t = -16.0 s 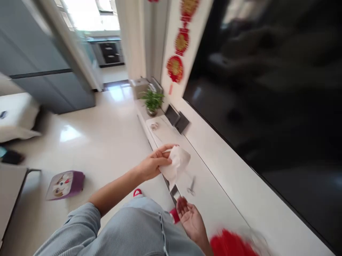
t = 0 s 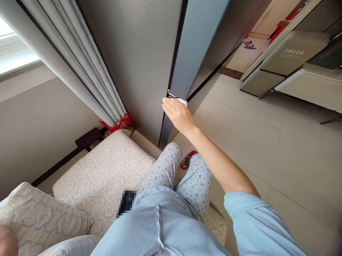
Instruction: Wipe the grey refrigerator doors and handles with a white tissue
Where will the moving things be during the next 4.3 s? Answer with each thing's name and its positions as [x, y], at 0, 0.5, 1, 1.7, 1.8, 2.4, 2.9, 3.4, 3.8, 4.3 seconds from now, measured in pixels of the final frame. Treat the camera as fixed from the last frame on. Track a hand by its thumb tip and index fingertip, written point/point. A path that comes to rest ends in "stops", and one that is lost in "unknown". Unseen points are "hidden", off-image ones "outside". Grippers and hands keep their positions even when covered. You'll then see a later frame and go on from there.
white tissue: [179, 102] [165, 139] [168, 103] [177, 106] [178, 106] [201, 90] [194, 99] [192, 92] hidden hidden
right hand: [168, 108]/[159, 106] [171, 132]/[167, 128] [199, 146]/[199, 141] [199, 157]/[201, 154] [200, 157]/[201, 154] [200, 157]/[200, 154] [205, 116]/[198, 107] [197, 88]/[192, 92] [215, 70]/[213, 71] [216, 72]/[211, 75]

